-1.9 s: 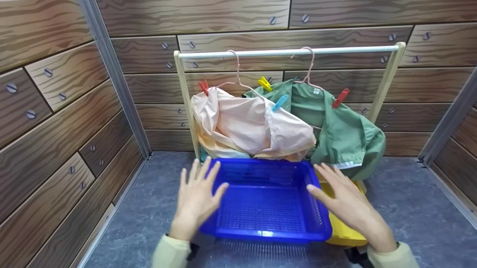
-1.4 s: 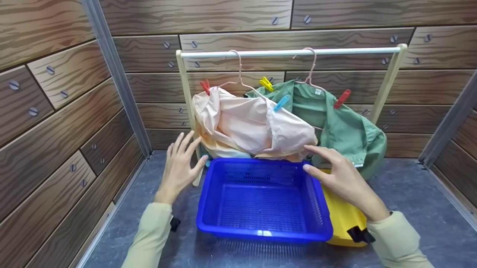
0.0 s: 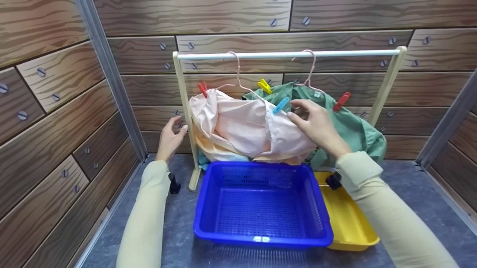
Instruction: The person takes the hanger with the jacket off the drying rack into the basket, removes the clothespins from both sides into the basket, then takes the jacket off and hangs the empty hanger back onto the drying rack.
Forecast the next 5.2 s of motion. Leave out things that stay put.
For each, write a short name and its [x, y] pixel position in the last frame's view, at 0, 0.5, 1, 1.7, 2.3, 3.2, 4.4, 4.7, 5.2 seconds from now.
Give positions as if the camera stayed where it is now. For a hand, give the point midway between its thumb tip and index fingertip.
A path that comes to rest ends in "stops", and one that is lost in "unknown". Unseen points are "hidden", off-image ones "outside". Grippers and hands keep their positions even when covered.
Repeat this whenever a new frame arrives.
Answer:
pink wire hanger: [239, 86] [239, 86] [239, 86] [239, 86] [239, 86] [240, 87] [245, 74] [246, 71] [253, 59]
peach and turquoise jacket: [250, 129] [250, 129] [250, 129] [250, 129] [250, 129] [249, 129] [252, 123] [252, 121] [259, 115]
blue clothespin: [281, 106] [281, 106] [278, 107] [276, 108] [275, 107] [280, 106] [290, 93] [294, 88] [309, 75]
red clothespin: [203, 89] [203, 89] [203, 89] [203, 89] [203, 89] [203, 89] [207, 81] [204, 78] [205, 70]
left hand: [193, 126] [197, 118] [196, 119] [196, 118] [196, 118] [196, 118] [195, 118] [195, 119] [193, 115]
right hand: [295, 114] [290, 107] [287, 105] [283, 106] [281, 111] [288, 122] [301, 110] [307, 104] [322, 93]

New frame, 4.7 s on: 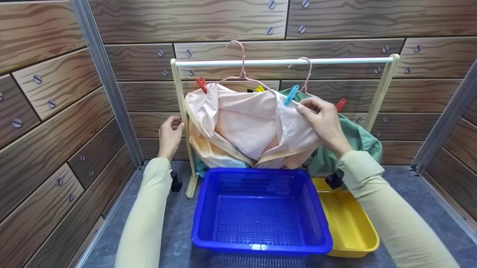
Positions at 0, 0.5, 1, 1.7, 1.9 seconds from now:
pink wire hanger: [243, 78] [250, 67] [255, 73] [253, 70] [248, 59]
peach and turquoise jacket: [250, 128] [257, 122] [262, 125] [258, 126] [256, 119]
blue clothespin: [291, 95] [306, 83] [317, 86] [313, 85] [311, 73]
red clothespin: [201, 85] [202, 77] [198, 88] [192, 87] [185, 79]
left hand: [192, 125] [190, 122] [199, 101] [190, 109] [186, 102]
right hand: [304, 111] [318, 100] [328, 103] [336, 107] [337, 96]

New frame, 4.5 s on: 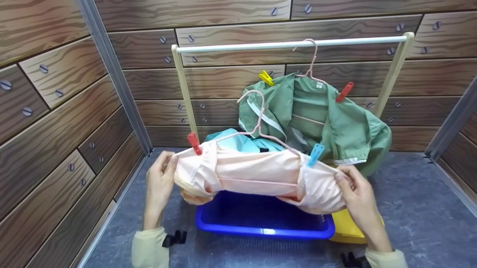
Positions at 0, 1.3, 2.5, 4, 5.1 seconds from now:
pink wire hanger: [256, 133] [256, 150] [252, 151] [256, 150] [255, 148]
peach and turquoise jacket: [255, 168] [252, 173] [252, 174] [256, 174] [239, 172]
blue clothespin: [315, 155] [309, 168] [338, 170] [337, 229] [337, 229]
red clothespin: [195, 143] [192, 157] [189, 159] [193, 159] [194, 158]
left hand: [188, 160] [186, 173] [184, 174] [187, 174] [188, 173]
right hand: [340, 175] [319, 163] [350, 168] [355, 188] [248, 167]

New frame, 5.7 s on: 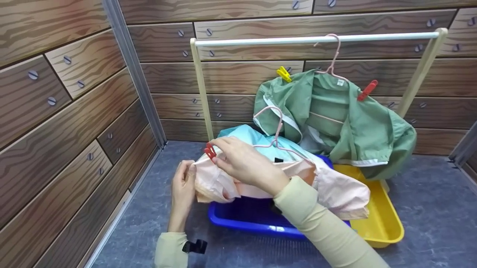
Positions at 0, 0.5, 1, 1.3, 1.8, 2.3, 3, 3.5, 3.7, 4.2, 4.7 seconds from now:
peach and turquoise jacket: [277, 165] [280, 166] [280, 167] [256, 178] [267, 169] [273, 172] stops
red clothespin: [210, 152] [212, 149] [211, 145] [234, 144] [321, 163] [397, 182] [369, 221] stops
right hand: [219, 155] [215, 155] [215, 152] [236, 149] [320, 171] [392, 188] [385, 188] [358, 181] [352, 181] [350, 179] [332, 174]

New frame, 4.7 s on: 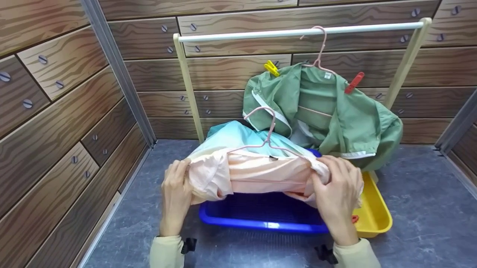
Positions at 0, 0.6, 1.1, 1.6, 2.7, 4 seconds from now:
pink wire hanger: [267, 146] [259, 143] [259, 139] [242, 141] [246, 145] [257, 140]
left hand: [198, 168] [194, 166] [192, 166] [187, 165] [188, 166] [203, 167]
right hand: [321, 168] [347, 164] [357, 164] [347, 171] [347, 173] [295, 204]

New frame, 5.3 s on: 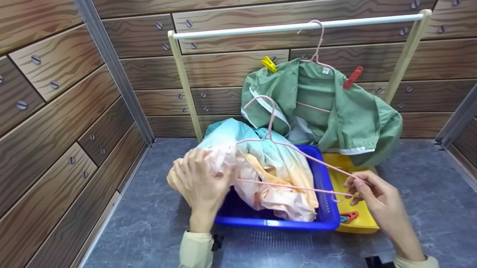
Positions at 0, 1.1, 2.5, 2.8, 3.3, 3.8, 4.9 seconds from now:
pink wire hanger: [268, 139] [278, 152] [302, 118] [290, 130] [291, 131] [290, 131] [280, 132]
left hand: [226, 160] [214, 169] [269, 191] [272, 210] [262, 203] [200, 141] [198, 112]
right hand: [356, 183] [370, 183] [381, 176] [374, 178] [376, 176] [375, 176] [364, 173]

